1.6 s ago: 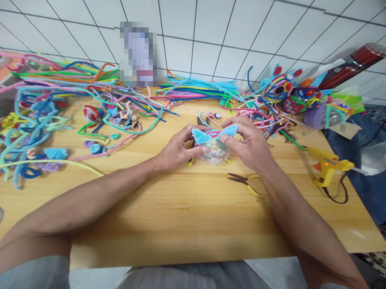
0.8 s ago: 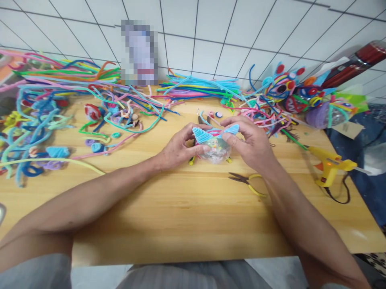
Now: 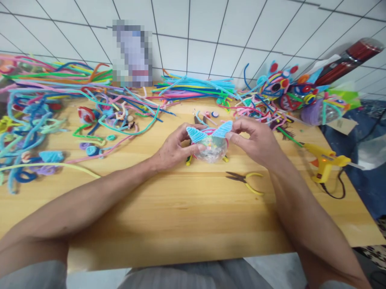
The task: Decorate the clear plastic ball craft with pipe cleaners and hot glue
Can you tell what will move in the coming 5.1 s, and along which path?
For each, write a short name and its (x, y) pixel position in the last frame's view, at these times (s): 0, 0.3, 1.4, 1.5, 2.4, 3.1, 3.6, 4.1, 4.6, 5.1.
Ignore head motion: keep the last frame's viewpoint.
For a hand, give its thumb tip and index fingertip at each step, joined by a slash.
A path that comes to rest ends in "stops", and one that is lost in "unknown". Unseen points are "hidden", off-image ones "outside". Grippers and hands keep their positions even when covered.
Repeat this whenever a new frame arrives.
clear plastic ball with blue pipe cleaner ears: (210, 144) (210, 144) (218, 158) stops
left hand: (205, 150)/(203, 133) (205, 149)/(203, 133) (215, 178)/(220, 154) (214, 176)/(220, 154) (213, 176)/(217, 156) (213, 178)/(218, 156) (213, 177)/(218, 158) (211, 184)/(215, 157) (209, 180)/(209, 165) (207, 170)/(204, 165)
right hand: (225, 135)/(231, 139) (224, 134)/(229, 140) (239, 166)/(236, 155) (238, 167)/(233, 158) (238, 167)/(235, 160) (236, 167)/(230, 163) (240, 166)/(236, 164) (233, 171)/(232, 161) (219, 182)/(226, 150) (218, 180)/(227, 150)

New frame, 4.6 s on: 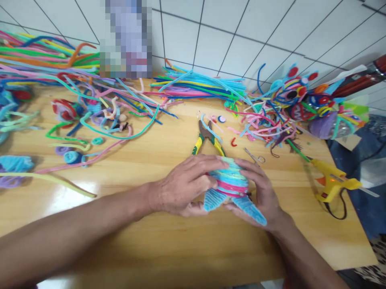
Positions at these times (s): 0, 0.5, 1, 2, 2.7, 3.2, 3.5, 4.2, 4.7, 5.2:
clear plastic ball with blue pipe cleaner ears: (229, 184) (229, 181) (228, 181) (222, 166) (221, 166) (223, 168) (222, 167) (223, 165) (222, 167) (220, 161)
left hand: (218, 209)/(219, 190) (215, 196)/(211, 188) (216, 197)/(211, 188) (219, 164)/(211, 161) (219, 163)/(212, 160) (222, 167)/(213, 163) (219, 164)/(213, 162) (219, 163)/(212, 159) (218, 165)/(209, 164) (221, 179)/(214, 145)
right hand: (224, 202)/(238, 172) (224, 200)/(239, 171) (225, 199)/(239, 169) (220, 177)/(228, 149) (231, 158)/(226, 152) (230, 163)/(228, 155) (233, 166)/(232, 155) (240, 160)/(243, 163) (237, 159)/(238, 160) (255, 159)/(243, 149)

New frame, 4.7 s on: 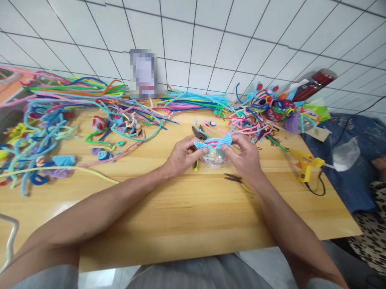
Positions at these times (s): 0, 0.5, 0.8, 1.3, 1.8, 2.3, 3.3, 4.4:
left hand: (209, 149)/(204, 151) (213, 161)/(207, 139) (212, 159)/(204, 140) (213, 162)/(204, 141) stops
right hand: (223, 145)/(224, 146) (233, 141)/(227, 138) (224, 143)/(226, 139) (224, 143)/(226, 143) (224, 143)/(225, 141) (223, 144)/(226, 141) (224, 144)/(226, 141) (223, 145)/(225, 144)

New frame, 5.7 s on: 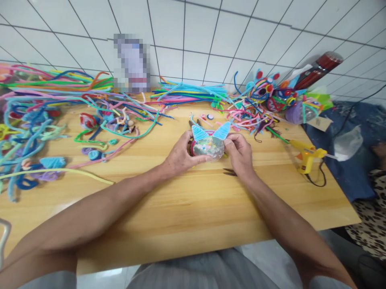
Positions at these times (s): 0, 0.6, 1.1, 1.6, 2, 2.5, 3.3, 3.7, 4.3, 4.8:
right hand: (224, 138)/(226, 143) (231, 138)/(229, 145) (225, 141)/(227, 144) (230, 141)/(229, 147) (228, 143)/(224, 146) (228, 144)/(224, 145) (228, 144)/(224, 145) (229, 141)/(228, 142) (226, 139)/(225, 142) (228, 135)/(226, 134)

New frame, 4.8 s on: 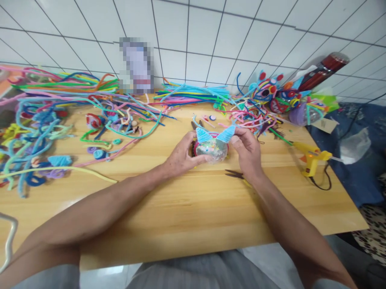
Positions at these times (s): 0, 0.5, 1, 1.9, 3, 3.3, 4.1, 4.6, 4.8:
left hand: (212, 159)/(206, 138) (209, 142)/(207, 141) (209, 144)/(208, 141) (212, 146)/(210, 142) (208, 142)/(206, 140) (206, 148)/(205, 137) (212, 159)/(203, 130) (203, 163)/(202, 129) (209, 166)/(204, 130)
right hand: (230, 137)/(228, 135) (220, 142)/(222, 143) (219, 141)/(217, 137) (226, 136)/(223, 136) (223, 142)/(223, 141) (221, 155)/(221, 136) (214, 156)/(219, 133) (220, 156)/(218, 145) (217, 159)/(218, 140)

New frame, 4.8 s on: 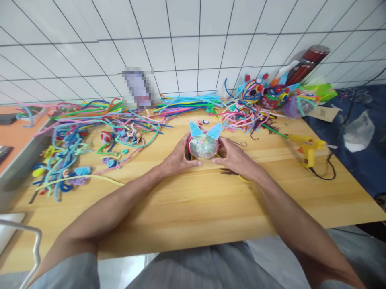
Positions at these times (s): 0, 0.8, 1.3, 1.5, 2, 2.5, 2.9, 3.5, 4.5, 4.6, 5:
left hand: (203, 165)/(196, 134) (206, 158)/(192, 135) (204, 161)/(191, 136) (204, 161)/(192, 136) (205, 161)/(192, 136) (205, 160)/(194, 134) (204, 158)/(200, 132) stops
right hand: (211, 159)/(211, 142) (209, 155)/(210, 135) (205, 155)/(210, 138) (206, 155)/(210, 137) (206, 155)/(210, 136) (214, 152)/(214, 143) (215, 152)/(217, 148) (212, 156)/(215, 139) stops

